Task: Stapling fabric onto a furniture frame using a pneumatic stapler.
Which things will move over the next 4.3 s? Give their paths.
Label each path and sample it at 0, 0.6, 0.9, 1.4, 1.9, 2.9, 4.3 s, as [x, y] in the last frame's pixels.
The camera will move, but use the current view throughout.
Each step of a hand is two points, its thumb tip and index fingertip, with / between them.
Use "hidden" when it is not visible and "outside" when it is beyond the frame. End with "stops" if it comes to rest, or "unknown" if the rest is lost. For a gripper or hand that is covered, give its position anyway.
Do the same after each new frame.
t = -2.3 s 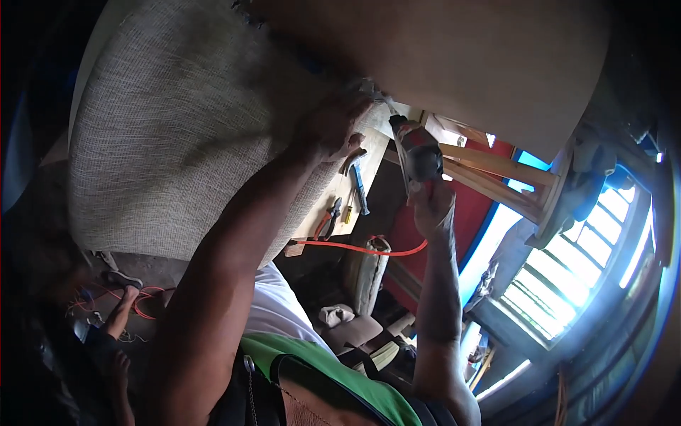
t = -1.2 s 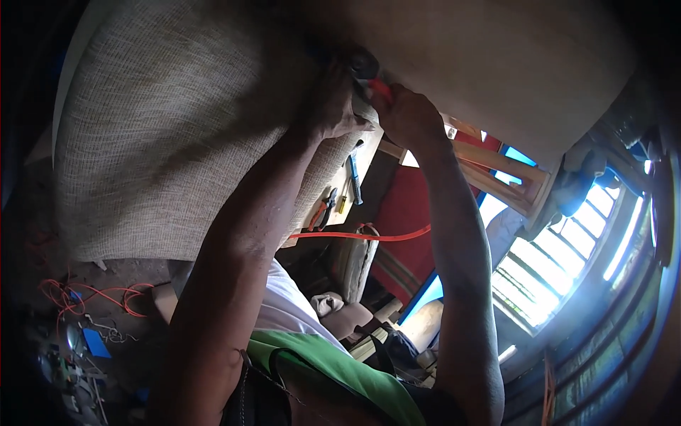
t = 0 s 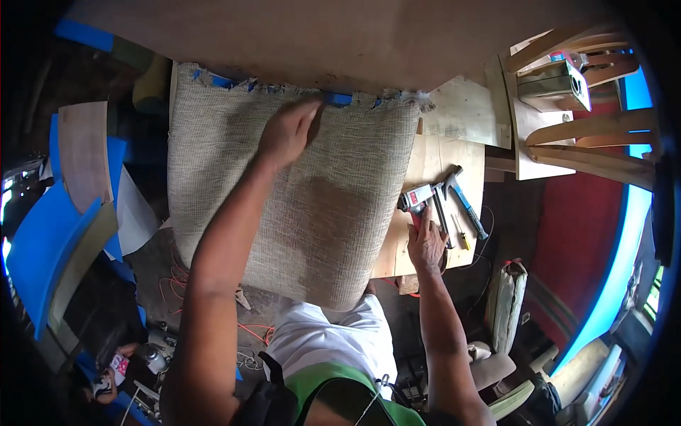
red and grey pneumatic stapler with orange hose: [425, 206] [421, 204] [420, 203] [412, 198] stops
left hand: [313, 116]/[318, 106] [341, 102]/[329, 98] [335, 107]/[331, 99] [329, 116]/[326, 100] [331, 115]/[332, 111] [318, 138]/[321, 128] [306, 142]/[315, 110]
right hand: [411, 228]/[431, 206] [409, 230]/[426, 210] [409, 229]/[426, 209] [429, 224]/[441, 210] [362, 191]/[359, 164] [333, 103]/[333, 96] [303, 168]/[306, 138]

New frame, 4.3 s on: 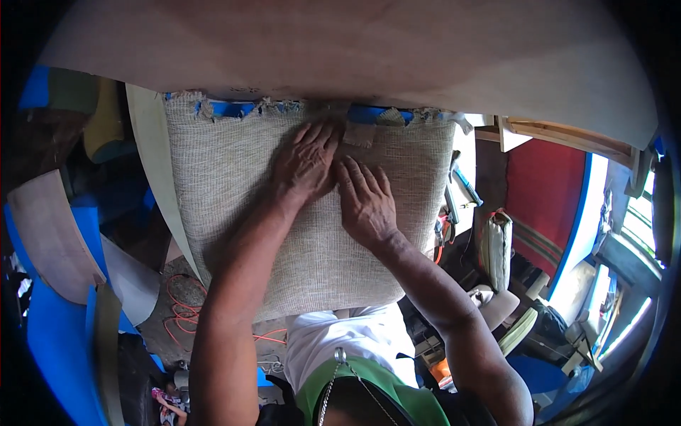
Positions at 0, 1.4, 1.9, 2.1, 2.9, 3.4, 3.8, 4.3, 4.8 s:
red and grey pneumatic stapler with orange hose: [447, 208] [447, 208] [447, 208] [447, 208] [447, 208] [447, 208] [447, 208] [447, 208] [435, 192]
left hand: [334, 160]/[338, 125] [327, 108]/[327, 102] [341, 168]/[335, 150] [339, 159]/[330, 132] [348, 152]/[341, 121] [331, 153]/[331, 119] [330, 158]/[329, 116] [320, 146]/[322, 116] [338, 143]/[333, 115]
right hand: [346, 192]/[342, 160] [349, 110]/[348, 104] [343, 109]/[348, 105] [337, 109]/[343, 107] [345, 112]/[344, 106] [333, 170]/[338, 145] [326, 159]/[340, 126] [357, 185]/[362, 156] [420, 206]/[431, 203]

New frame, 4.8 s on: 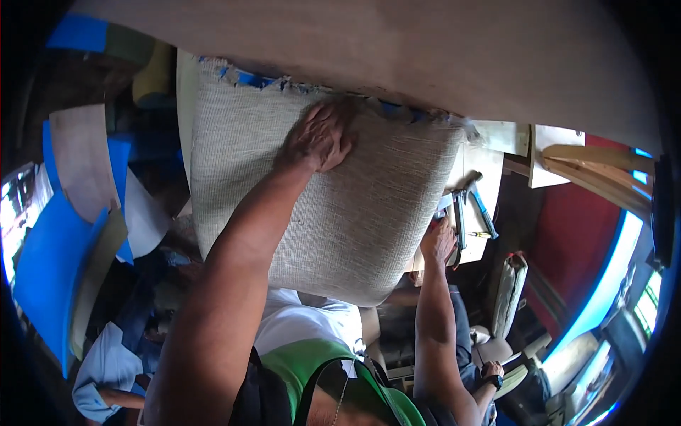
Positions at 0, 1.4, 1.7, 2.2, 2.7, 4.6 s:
red and grey pneumatic stapler with orange hose: [448, 210] [380, 143] [379, 136] [363, 123] [379, 128] [372, 119]
left hand: [352, 133]/[352, 105] [361, 132]/[363, 108] [353, 122]/[358, 106] [354, 116]/[358, 103] [363, 111]/[371, 103] [311, 128]/[314, 119]
right hand: [429, 220]/[442, 220] [399, 132]/[384, 146] [390, 120]/[381, 137] [371, 112]/[357, 128] [387, 115]/[378, 125] [376, 101]/[370, 110]

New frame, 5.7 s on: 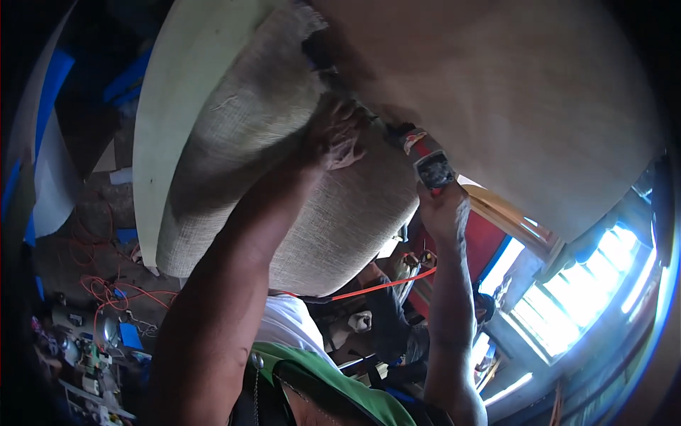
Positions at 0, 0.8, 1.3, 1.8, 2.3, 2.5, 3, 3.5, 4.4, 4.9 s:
red and grey pneumatic stapler with orange hose: [426, 162] [432, 186] [398, 253] [375, 264] [395, 248] [405, 197] [392, 116] [382, 120] [397, 123] [375, 114]
left hand: [365, 150]/[365, 118] [363, 148]/[368, 115] [357, 147]/[366, 116] [357, 145]/[361, 123] [353, 149]/[353, 124] [357, 159]/[356, 124] [371, 162]/[362, 129] [372, 166]/[362, 139] unknown
right hand: [424, 186]/[436, 165] [433, 207]/[442, 180] [396, 268]/[412, 237] [382, 277]/[385, 251] [397, 263]/[409, 235] [418, 215]/[428, 192] [391, 135]/[404, 121] [388, 140]/[400, 126] [393, 139]/[410, 124] [387, 139]/[399, 128]

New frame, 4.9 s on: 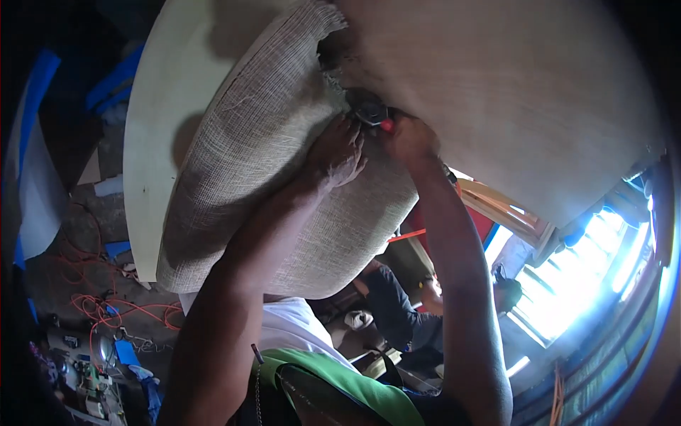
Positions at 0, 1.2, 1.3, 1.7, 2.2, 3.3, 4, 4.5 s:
red and grey pneumatic stapler with orange hose: [371, 111] [372, 109] [371, 110] [360, 99] [452, 236] [354, 219] [357, 219] hidden
left hand: [367, 157]/[359, 127] [349, 139]/[339, 111] [349, 135]/[338, 107] [345, 132]/[338, 102] [339, 127]/[336, 100] [378, 140]/[374, 123] [365, 124]/[365, 110] [376, 114]/[377, 113]
right hand: [385, 136]/[396, 124] [375, 127]/[388, 114] [374, 126]/[386, 114] [372, 120]/[384, 105] [445, 258]/[443, 254] [356, 235]/[369, 225] [349, 230]/[367, 221] [400, 143]/[404, 134]

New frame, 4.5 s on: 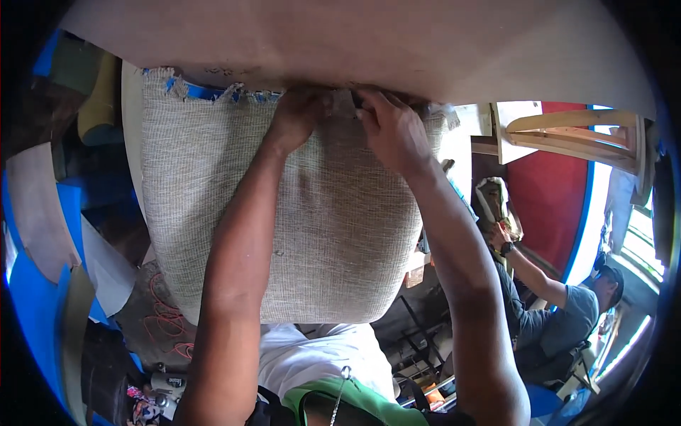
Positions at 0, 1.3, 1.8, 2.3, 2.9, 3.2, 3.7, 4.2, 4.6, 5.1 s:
red and grey pneumatic stapler with orange hose: hidden hidden hidden [421, 217] [421, 217] [420, 224] [416, 355] [72, 336] [88, 299] [288, 139]
left hand: [326, 100]/[332, 97] [353, 152]/[345, 119] [344, 157]/[343, 118] [336, 156]/[333, 123] [339, 146]/[335, 114] [342, 145]/[337, 111] [335, 333]/[342, 305] [69, 357]/[81, 339] [131, 328]/[131, 301] [253, 192]/[234, 194]
right hand: [362, 114]/[366, 101] [360, 118]/[364, 111] [330, 135]/[341, 116] [347, 152]/[348, 131] [397, 239]/[407, 233] [396, 241]/[405, 240] [329, 326]/[348, 309] [269, 273]/[278, 234] [298, 176]/[319, 138] [306, 162]/[330, 129]

